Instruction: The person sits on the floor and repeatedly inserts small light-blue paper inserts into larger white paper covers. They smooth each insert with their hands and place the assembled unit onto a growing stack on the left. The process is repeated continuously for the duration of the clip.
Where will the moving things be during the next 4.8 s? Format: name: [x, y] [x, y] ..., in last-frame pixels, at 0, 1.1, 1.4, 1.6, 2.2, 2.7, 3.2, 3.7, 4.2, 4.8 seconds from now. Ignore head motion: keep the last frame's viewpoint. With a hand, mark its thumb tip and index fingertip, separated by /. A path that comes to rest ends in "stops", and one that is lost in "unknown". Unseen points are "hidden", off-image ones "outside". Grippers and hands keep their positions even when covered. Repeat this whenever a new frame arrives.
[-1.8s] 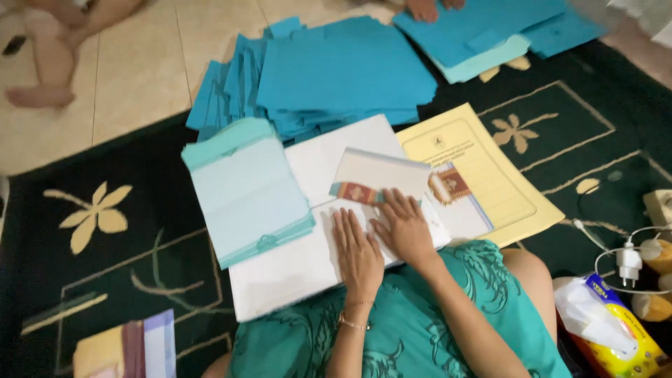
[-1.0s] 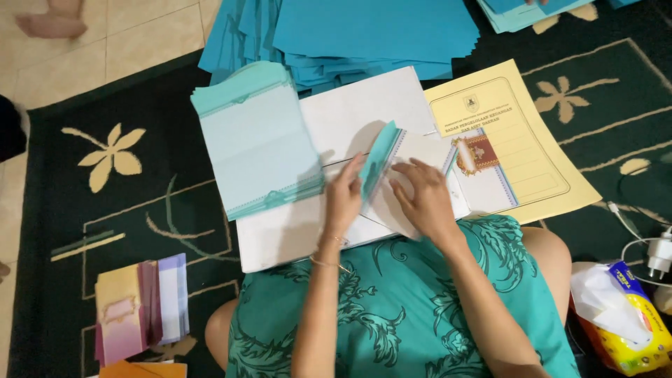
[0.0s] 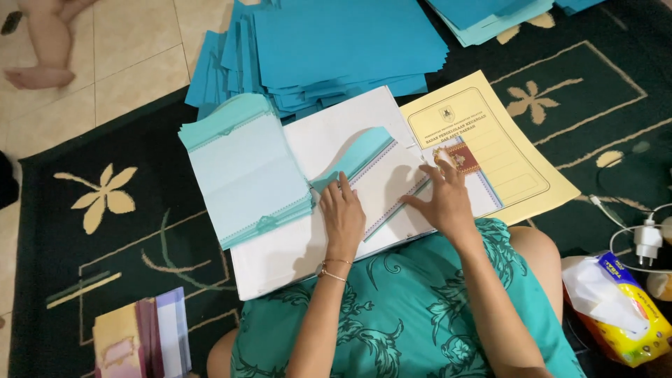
teal folding invitation card with maroon band: [373, 189] [362, 203] [363, 206] [359, 211] [373, 204] [366, 200] [369, 200] [366, 201] [367, 200] [372, 201]
left hand: [353, 190]/[344, 174] [359, 280]/[365, 256] [360, 279]/[362, 257] [372, 278]/[355, 250] [356, 167]/[340, 147] [355, 163]/[340, 144] [360, 181]/[342, 160] [363, 201]/[347, 181] [352, 160]/[339, 143] [357, 169]/[344, 151]
right hand: [402, 199]/[421, 168] [358, 223]/[366, 182] [356, 163]/[372, 129] [354, 167]/[371, 132] [356, 167]/[373, 138] [367, 215]/[376, 187] [350, 143]/[368, 120] [349, 144]/[366, 121] [361, 207]/[370, 177] [358, 146]/[369, 123]

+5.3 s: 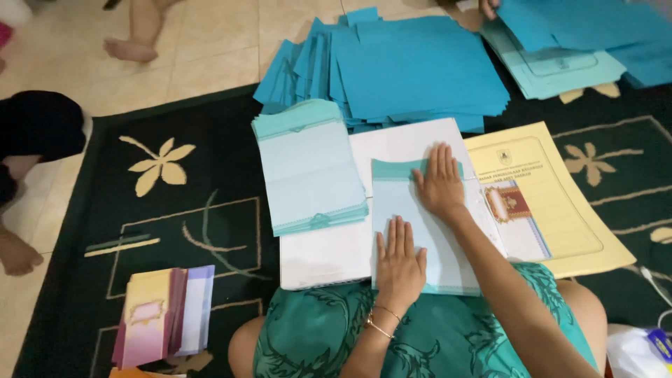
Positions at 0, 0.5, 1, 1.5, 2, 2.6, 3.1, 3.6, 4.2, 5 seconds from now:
teal folding invitation card with maroon band: [422, 226] [418, 226] [409, 218] [293, 166] [296, 166] [320, 170] stops
teal folding invitation card with maroon band: [514, 219] [514, 219] [514, 219] [514, 219] [514, 219] [514, 219] [510, 224] [530, 182] [453, 205] [456, 199]
left hand: [425, 249]/[408, 223] [409, 244]/[373, 223] [381, 257]/[373, 209] [281, 209]/[264, 177] [282, 202]/[265, 179] [400, 240]/[385, 212] [439, 240]/[432, 216] [443, 237]/[434, 214] [430, 220]/[414, 205] [421, 219]/[412, 194]
right hand: [413, 170]/[435, 148] [439, 241]/[472, 210] [449, 238]/[459, 201] [346, 181]/[353, 144] [324, 176]/[344, 149] [426, 206]/[425, 186] [529, 232]/[539, 228] [547, 205]/[554, 199] [432, 246]/[445, 200] [461, 229]/[479, 183]

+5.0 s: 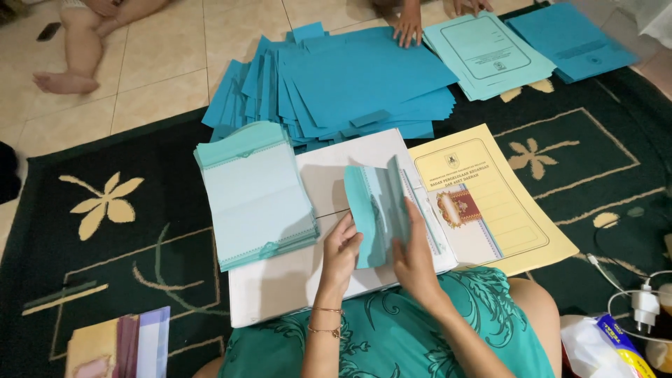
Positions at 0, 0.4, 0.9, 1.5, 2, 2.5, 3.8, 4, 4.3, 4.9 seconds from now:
teal folding invitation card with maroon band: [386, 213] [396, 206] [397, 196] [366, 216] stops
left hand: [362, 234]/[353, 209] [382, 248]/[383, 204] [391, 248]/[401, 220] [327, 250]/[351, 229] [367, 211]/[347, 191] [358, 211]/[345, 191] [356, 192]/[340, 175] [361, 214]/[345, 196] [360, 218]/[346, 201] [352, 187]/[336, 171]
right hand: [395, 241]/[407, 196] [425, 242]/[421, 210] [425, 239]/[433, 225] [410, 253]/[407, 233] [384, 252]/[385, 230] [351, 173]/[364, 149] [352, 161]/[364, 140] [350, 158]/[364, 137] [357, 181]/[372, 158] [373, 249]/[383, 217]

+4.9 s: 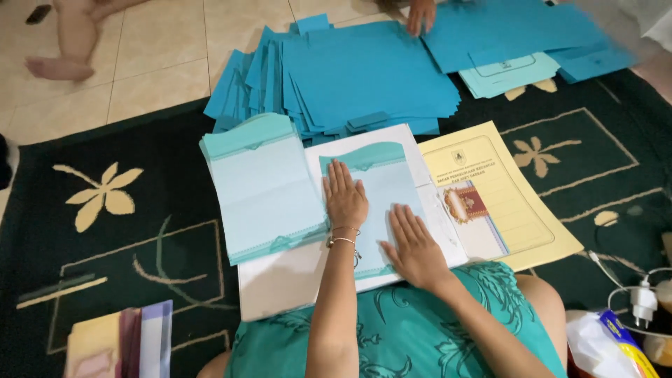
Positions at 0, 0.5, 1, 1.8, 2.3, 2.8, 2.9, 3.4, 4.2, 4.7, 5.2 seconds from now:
teal folding invitation card with maroon band: [375, 213] [382, 217] [375, 215] [371, 214] [379, 210] [265, 181] [256, 183] [253, 186] [274, 183] stops
teal folding invitation card with maroon band: [472, 218] [472, 218] [472, 218] [472, 218] [472, 218] [472, 218] [472, 218] [472, 218] [470, 213] [476, 202] [462, 180]
left hand: [359, 181]/[343, 164] [362, 183]/[347, 167] [366, 212]/[352, 194] [367, 231]/[351, 211] [368, 234]/[346, 208] [253, 206]/[225, 189] [247, 208]/[219, 193] [249, 207]/[215, 199] [395, 220]/[369, 200] [393, 220]/[368, 200] [421, 223]/[411, 195]
right hand: [381, 242]/[390, 211] [369, 189]/[380, 166] [362, 166]/[376, 146] [396, 205]/[424, 189] [431, 192]/[426, 188] [311, 171]/[315, 149] [299, 175]/[305, 152] [285, 179]/[303, 160] [476, 206]/[491, 197] [487, 209]/[485, 199] [473, 196]/[482, 189]

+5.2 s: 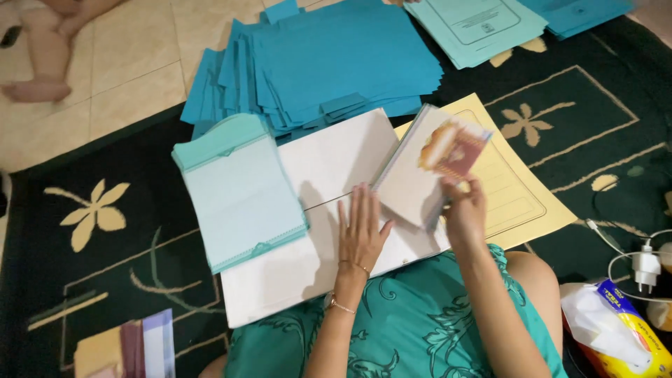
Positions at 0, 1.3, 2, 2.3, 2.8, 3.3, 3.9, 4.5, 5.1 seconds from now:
teal folding invitation card with maroon band: [433, 166] [383, 197] [367, 210] [378, 188] [367, 179] [362, 187] [379, 212] [373, 215] [364, 213]
left hand: [393, 216]/[377, 190] [335, 203]/[335, 195] [358, 207]/[327, 183] [411, 226]/[360, 195] [326, 215]/[324, 203] [345, 227]/[306, 223] [373, 208]/[356, 185] [367, 206]/[355, 186] [350, 185]/[334, 166]
right hand: [448, 180]/[457, 171] [427, 188]/[447, 154] [407, 196]/[400, 193] [413, 194]/[406, 182] [422, 188]/[420, 180] [407, 198]/[407, 195] [397, 176]/[407, 155] [378, 191]/[375, 169] [349, 184]/[361, 160]

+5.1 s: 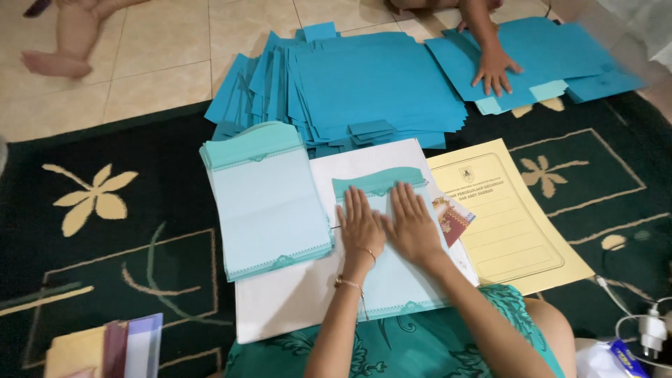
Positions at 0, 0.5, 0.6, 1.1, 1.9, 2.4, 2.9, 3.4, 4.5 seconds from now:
teal folding invitation card with maroon band: [391, 244] [397, 245] [394, 244] [390, 248] [393, 240] [396, 236] [397, 234] [393, 230] [322, 209]
left hand: [377, 212]/[362, 191] [378, 197]/[360, 179] [377, 202]/[358, 183] [386, 266]/[363, 242] [385, 263]/[365, 239] [372, 198]/[353, 181] [386, 216]/[360, 200] [388, 247]/[354, 228] [284, 232]/[251, 209]
right hand: [379, 212]/[391, 189] [388, 201]/[398, 179] [383, 189]/[394, 167] [378, 173]/[394, 156] [391, 231]/[397, 204] [390, 198]/[396, 174] [391, 193]/[398, 171] [401, 250]/[405, 223] [369, 190]/[382, 159]

